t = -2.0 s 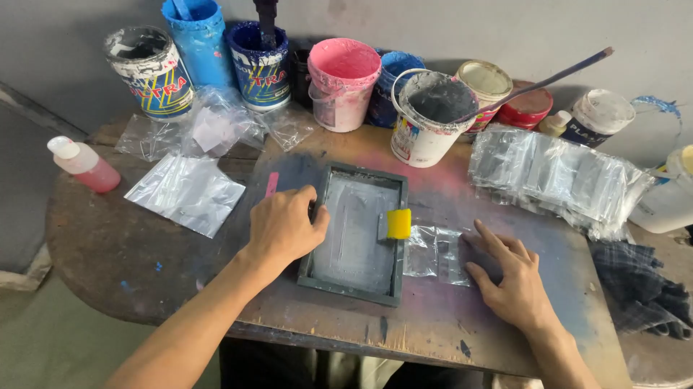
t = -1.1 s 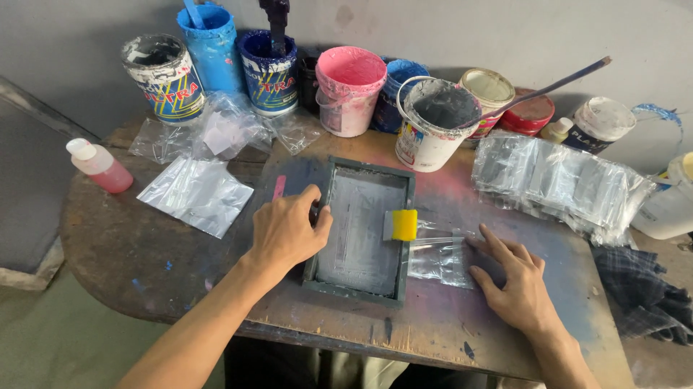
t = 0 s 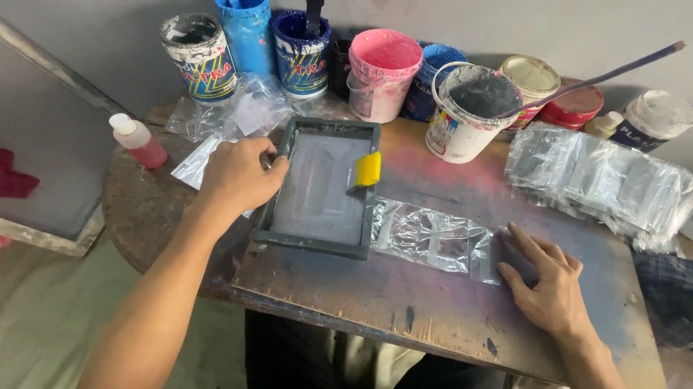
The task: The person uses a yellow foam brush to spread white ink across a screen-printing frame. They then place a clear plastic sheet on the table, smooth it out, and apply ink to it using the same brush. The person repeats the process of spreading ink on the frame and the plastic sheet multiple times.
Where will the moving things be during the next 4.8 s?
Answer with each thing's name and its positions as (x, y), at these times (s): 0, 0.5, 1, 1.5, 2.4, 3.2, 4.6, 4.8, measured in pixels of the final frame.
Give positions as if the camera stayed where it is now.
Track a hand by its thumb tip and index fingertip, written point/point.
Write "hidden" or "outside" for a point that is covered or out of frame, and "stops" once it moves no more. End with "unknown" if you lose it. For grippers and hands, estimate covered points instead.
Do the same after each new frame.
dark screen-printing frame: (322, 186) (313, 192) (321, 206) (308, 188) (300, 175) (309, 181) (380, 159) (385, 149)
left hand: (280, 160)/(275, 167) (273, 170)/(268, 180) (284, 179)/(278, 186) (267, 168)/(262, 178) (252, 156)/(247, 157) (262, 162)/(258, 162) (333, 130)/(318, 144) (332, 118)/(319, 132)
right hand: (503, 268)/(511, 225) (510, 267)/(516, 226) (507, 270)/(514, 227) (513, 270)/(520, 226) (373, 214)/(370, 203) (412, 188)/(402, 170) (440, 165)/(447, 200) (446, 150)/(453, 184)

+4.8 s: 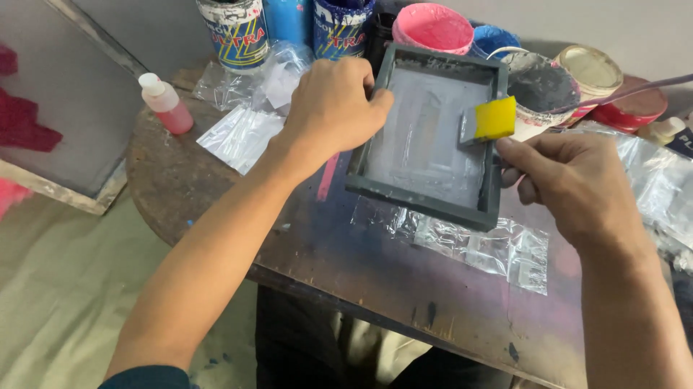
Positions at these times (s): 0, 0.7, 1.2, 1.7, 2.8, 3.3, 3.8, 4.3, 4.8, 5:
dark screen-printing frame: (431, 134) (376, 190) (380, 191) (380, 195) (377, 191) (379, 191) (378, 191) (377, 193) (372, 195) (371, 197)
yellow foam brush: (492, 120) (492, 120) (492, 120) (492, 120) (492, 120) (492, 120) (492, 120) (492, 120) (382, 171) (367, 156)
clear plastic strip: (457, 240) (457, 240) (457, 240) (457, 240) (457, 240) (459, 220) (456, 220) (427, 229) stops
left hand: (376, 94)/(360, 108) (341, 161)/(330, 165) (349, 160)/(338, 163) (349, 165)/(336, 170) (344, 163)/(336, 159) (347, 163)/(339, 159) (350, 161)/(342, 159) (349, 165)/(338, 162) (347, 161)/(351, 147) (344, 159)/(348, 149)
right hand: (501, 141)/(502, 179) (511, 210)/(496, 212) (509, 216)/(495, 218) (508, 217)/(494, 219) (435, 251)/(450, 204) (433, 251)/(448, 206) (432, 251)/(449, 205) (446, 227)/(452, 197) (407, 174)/(418, 175) (395, 160)/(402, 152)

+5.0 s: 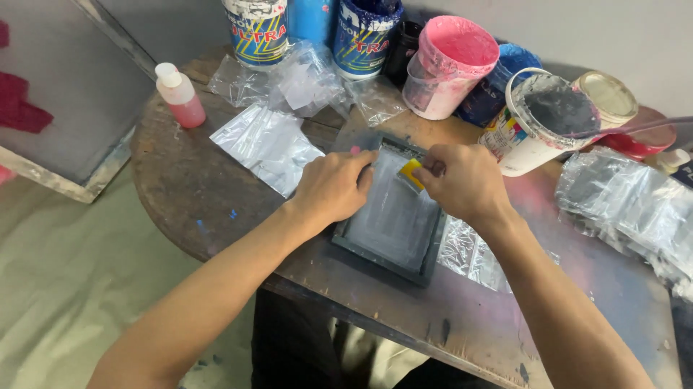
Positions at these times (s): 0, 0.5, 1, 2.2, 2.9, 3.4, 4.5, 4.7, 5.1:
yellow foam brush: (412, 174) (397, 195) (403, 193) (402, 188) (406, 174) (377, 241) (408, 178) (399, 195) (397, 212)
right hand: (419, 174)/(426, 166) (409, 201)/(406, 197) (407, 196)/(408, 189) (411, 193)/(408, 190) (410, 177)/(412, 170) (387, 243)/(390, 245) (412, 181)/(415, 177) (406, 198)/(405, 196) (402, 214)/(403, 211)

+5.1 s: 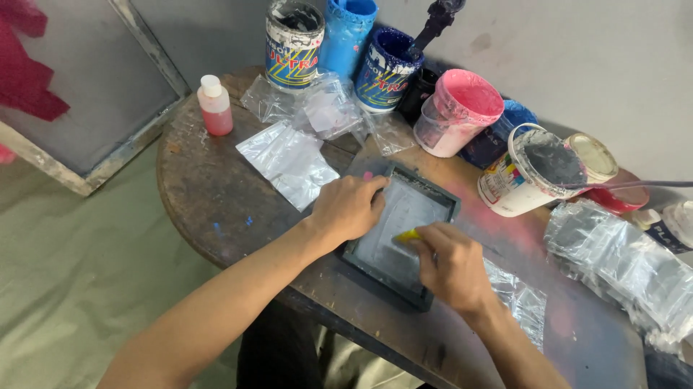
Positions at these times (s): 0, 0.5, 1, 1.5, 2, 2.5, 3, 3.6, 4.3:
dark screen-printing frame: (398, 237) (400, 233) (397, 235) (398, 234) (399, 232) (407, 230) (406, 189) (526, 280) (611, 376)
yellow foam brush: (407, 237) (402, 248) (439, 223) (651, 381) stops
left hand: (378, 195)/(384, 189) (377, 194)/(382, 188) (382, 198)/(382, 190) (378, 198)/(371, 191) (381, 195)/(377, 179) (384, 191)/(369, 199) (381, 145)/(372, 134) (497, 223)/(474, 231) (580, 332)/(575, 335)
right hand: (411, 240)/(412, 236) (408, 252)/(406, 250) (451, 222)/(451, 223) (467, 232)/(477, 219) (459, 279)/(478, 229) (461, 284)/(481, 228) (470, 291)/(484, 235) (671, 338)/(614, 316) outside

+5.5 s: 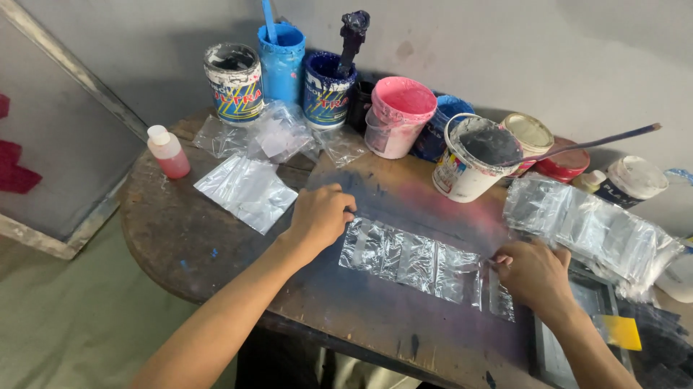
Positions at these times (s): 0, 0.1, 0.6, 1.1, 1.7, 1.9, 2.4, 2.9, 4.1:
clear plastic strip: (424, 266) (423, 266) (424, 262) (439, 258) (603, 231) (632, 237) (614, 232) (604, 231) (595, 224)
dark checked cloth: (658, 340) (658, 340) (658, 340) (658, 340) (658, 340) (658, 340) (658, 340) (658, 340) (584, 270)
left hand: (351, 212)/(351, 212) (344, 207)/(348, 219) (345, 211)/(345, 215) (362, 209)/(373, 196) (517, 174)/(523, 175) (557, 176)/(571, 174) (551, 177)/(563, 173) (539, 176)/(549, 172) (571, 277)/(589, 251)
right hand: (498, 263)/(494, 267) (501, 261)/(493, 271) (504, 265)/(505, 267) (525, 258)/(519, 241) outside outside outside outside (617, 286)/(597, 254)

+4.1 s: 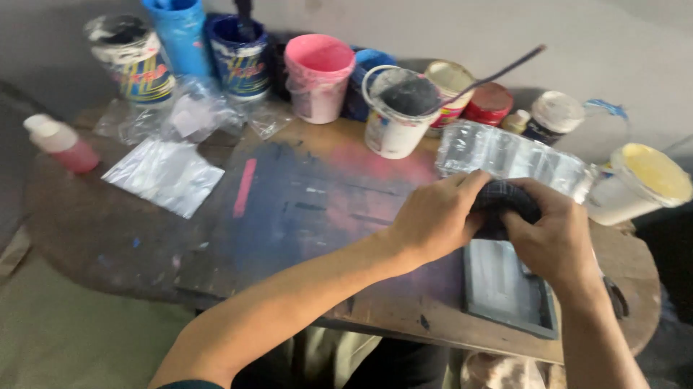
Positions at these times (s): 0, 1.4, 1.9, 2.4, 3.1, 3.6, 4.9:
dark checked cloth: (502, 207) (329, 187) (323, 183) (336, 188) (316, 172) (318, 169) (316, 198)
left hand: (473, 215)/(484, 186) (292, 168)/(298, 174) (305, 178)/(312, 172) (315, 179)/(314, 177) (307, 175)/(312, 129) (308, 173)/(314, 129) (289, 151)/(299, 115)
right hand: (514, 216)/(498, 189) (322, 203)/(307, 198) (331, 187)/(319, 191) (317, 232)/(297, 226) (318, 175)/(318, 172) (321, 172)/(318, 166) (307, 197)/(306, 185)

